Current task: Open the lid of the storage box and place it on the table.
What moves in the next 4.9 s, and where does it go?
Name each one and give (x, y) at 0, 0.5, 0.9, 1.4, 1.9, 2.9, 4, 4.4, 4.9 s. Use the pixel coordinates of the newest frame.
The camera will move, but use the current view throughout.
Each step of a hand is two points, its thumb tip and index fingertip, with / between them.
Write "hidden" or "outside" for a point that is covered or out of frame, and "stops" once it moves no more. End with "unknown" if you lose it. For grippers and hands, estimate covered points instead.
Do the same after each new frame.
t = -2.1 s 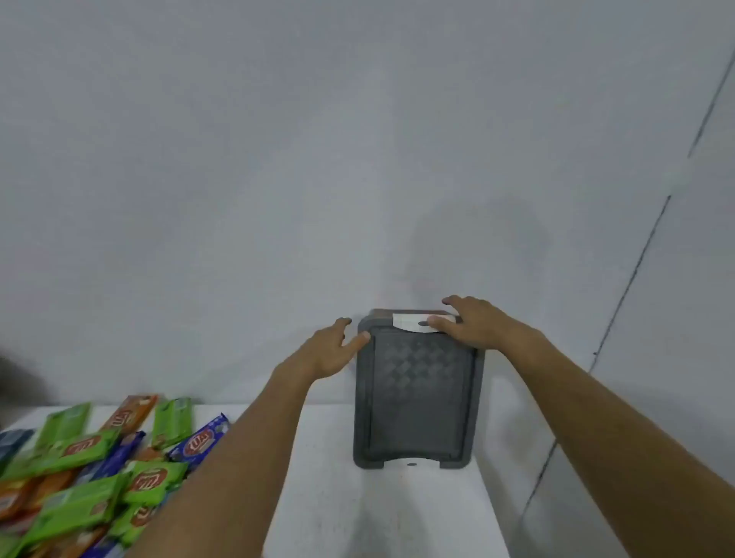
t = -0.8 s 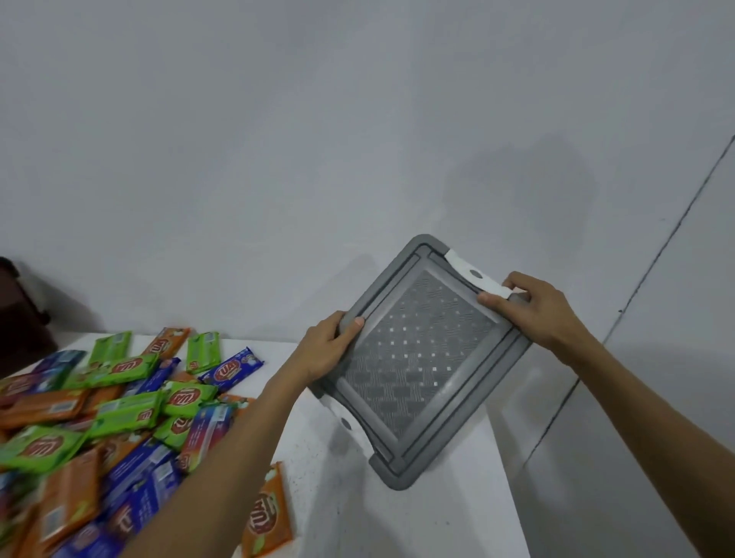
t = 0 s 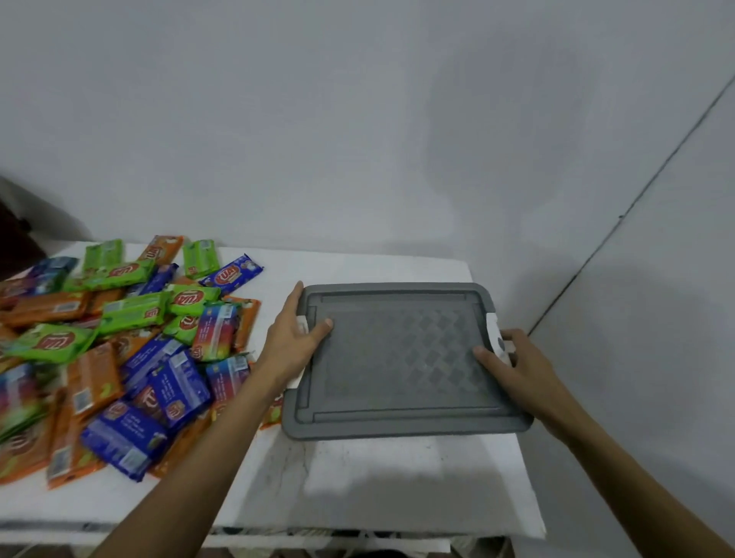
gray plastic lid: (400, 360) (401, 385) (402, 385) (402, 385) (404, 385) (423, 301) (408, 200) (403, 215) (402, 216)
brown storage box with white latches: (400, 368) (399, 394) stops
left hand: (330, 317)/(300, 280) (331, 335)/(295, 310) (312, 338)/(289, 318) (289, 344)/(311, 354) (296, 349)/(297, 343) (250, 267)/(294, 276) (347, 218)/(341, 179) (353, 242)/(343, 199) (339, 256)/(334, 229)
right hand: (476, 347)/(490, 337) (482, 374)/(505, 332) (493, 370)/(503, 341) (514, 378)/(487, 380) (515, 371)/(508, 368) (591, 275)/(542, 281) (471, 219)/(473, 179) (457, 237)/(459, 199) (453, 244)/(461, 216)

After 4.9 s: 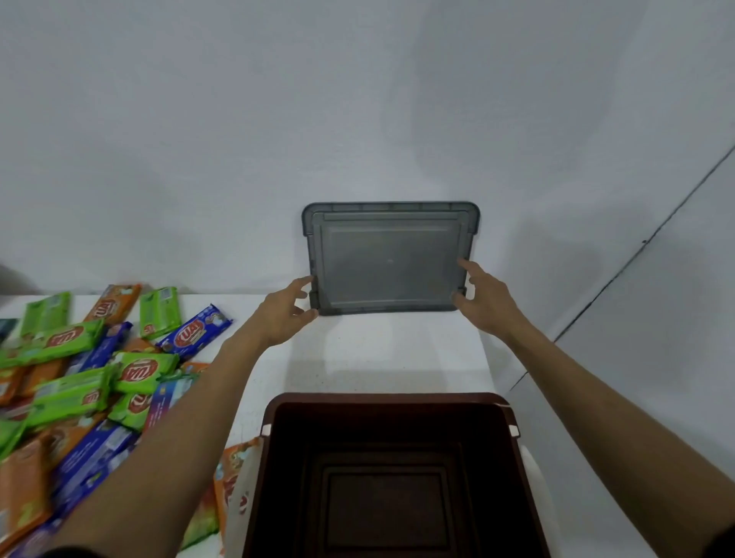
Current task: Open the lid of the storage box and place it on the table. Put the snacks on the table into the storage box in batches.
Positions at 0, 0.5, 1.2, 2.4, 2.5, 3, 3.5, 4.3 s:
blue snack packet: (193, 333) (193, 333) (182, 337) (227, 317) (231, 315) (314, 341) (412, 432) (409, 463)
green snack packet: (142, 370) (142, 370) (151, 370) (155, 356) (159, 349) (226, 366) (328, 441) (360, 466)
left hand: (317, 311)/(311, 275) (203, 356)/(204, 334) (138, 384)/(142, 339) (141, 386)/(142, 332) (146, 381)/(146, 327) (206, 407)/(217, 341) (316, 497)/(324, 411) (348, 488)/(352, 433)
right hand: (452, 292)/(461, 256) (340, 310)/(337, 284) (191, 346)/(181, 312) (220, 343)/(227, 301) (223, 344)/(231, 299) (300, 379)/(309, 324) (403, 488)/(403, 403) (409, 493)/(403, 434)

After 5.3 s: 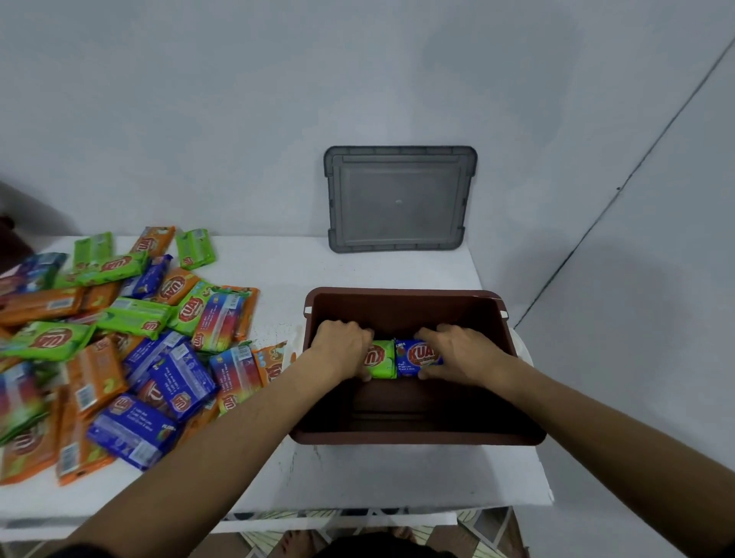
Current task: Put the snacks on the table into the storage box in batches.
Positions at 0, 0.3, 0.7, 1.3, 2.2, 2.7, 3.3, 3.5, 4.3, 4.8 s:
blue snack packet: (181, 380) (181, 380) (181, 380) (182, 377) (192, 378) (198, 351) (312, 305) (355, 319) (378, 354) (374, 352)
rainbow snack packet: (219, 320) (219, 320) (219, 320) (215, 327) (231, 322) (255, 288) (401, 284) (437, 311) (423, 356) (422, 352)
left hand: (373, 374)/(366, 330) (378, 361)/(383, 317) (241, 323)/(237, 288) (181, 391)/(163, 340) (179, 397)/(190, 338) (190, 371)/(187, 322) (306, 325)/(302, 279) (357, 341)/(349, 287) (370, 363)/(360, 324) (358, 356)/(352, 325)
right hand: (416, 371)/(413, 329) (390, 345)/(387, 316) (274, 288)/(273, 262) (228, 325)/(191, 301) (234, 329)/(220, 296) (248, 304)/(242, 261) (391, 308)/(394, 255) (431, 332)/(433, 281) (439, 374)/(437, 337) (429, 365)/(425, 323)

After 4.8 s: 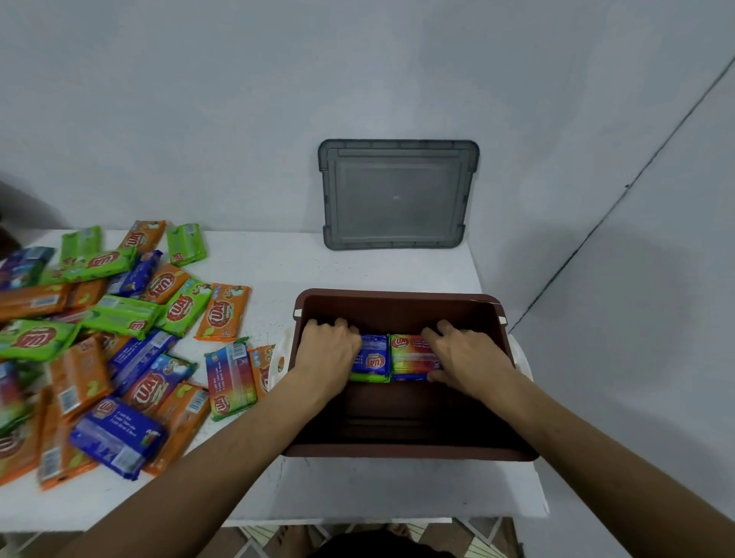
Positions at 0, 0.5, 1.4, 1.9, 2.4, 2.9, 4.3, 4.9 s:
green snack packet: (123, 315) (123, 315) (123, 315) (131, 316) (138, 315) (168, 282) (369, 352) (367, 353)
orange snack packet: (223, 312) (223, 312) (223, 312) (223, 319) (230, 320) (241, 280) (418, 352) (418, 351)
left hand: (350, 360)/(345, 328) (365, 374)/(356, 333) (136, 326)/(125, 294) (134, 335)/(127, 289) (140, 330)/(137, 288) (171, 298)/(159, 255) (366, 373)/(352, 329) (372, 371)/(357, 328)
right hand: (423, 371)/(421, 327) (401, 340)/(404, 307) (226, 304)/(205, 271) (239, 324)/(200, 300) (238, 326)/(217, 301) (236, 300)/(239, 268) (417, 369)/(412, 321) (406, 359)/(405, 314)

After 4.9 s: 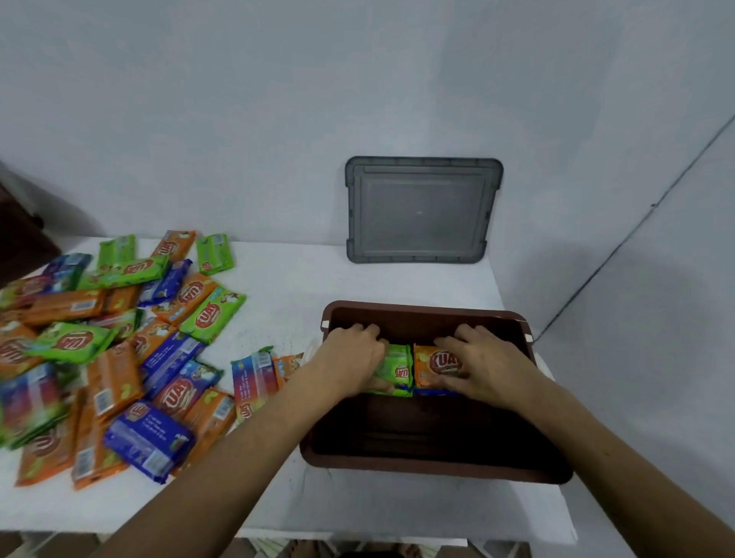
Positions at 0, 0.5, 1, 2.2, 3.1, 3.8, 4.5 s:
green snack packet: (133, 272) (133, 272) (133, 272) (147, 267) (238, 263) (376, 331) (388, 357)
green snack packet: (214, 253) (214, 253) (214, 253) (208, 249) (317, 245) (446, 335) (447, 359)
left hand: (396, 384)/(381, 341) (308, 306)/(306, 277) (170, 274)/(163, 253) (148, 279)/(140, 250) (243, 280)/(235, 241) (379, 355)/(386, 297) (389, 375)/(393, 329)
right hand: (431, 374)/(429, 329) (350, 280)/(348, 252) (234, 257)/(236, 233) (206, 266)/(207, 242) (325, 266)/(312, 242) (464, 364)/(444, 332) (465, 381)/(446, 350)

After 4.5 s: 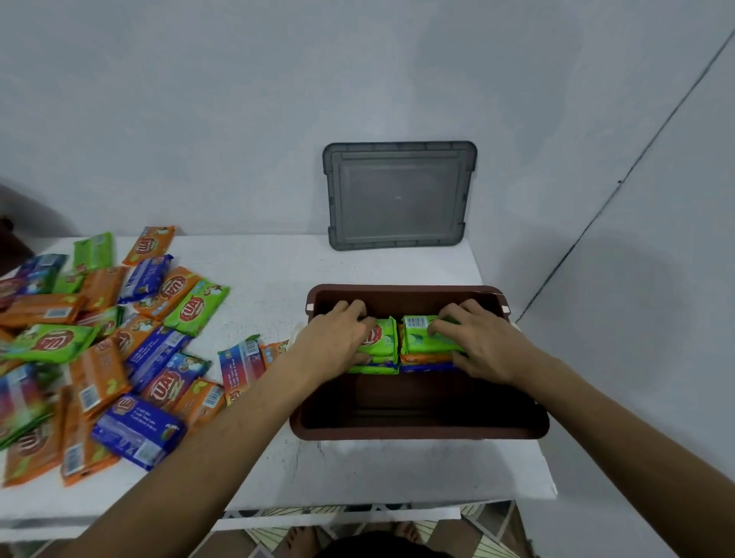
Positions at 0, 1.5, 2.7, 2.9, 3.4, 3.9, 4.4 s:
green snack packet: (431, 335) hidden hidden hidden hidden hidden (412, 333)
orange snack packet: (41, 309) (41, 309) (64, 311) (63, 309) (68, 301) (124, 273) (243, 275)
blue snack packet: (145, 278) (145, 278) (139, 286) (140, 287) (141, 287) (176, 262) (308, 267)
left hand: (374, 353)/(376, 309) (136, 296)/(125, 275) (50, 327)/(70, 278) (50, 320)/(67, 281) (68, 306)/(61, 272) (119, 283)/(114, 247) (244, 291)/(247, 244)
right hand: (448, 354)/(428, 326) (205, 273)/(201, 246) (157, 294)/(131, 274) (157, 295)/(133, 272) (151, 302)/(139, 272) (180, 280)/(179, 247) (306, 289)/(306, 244)

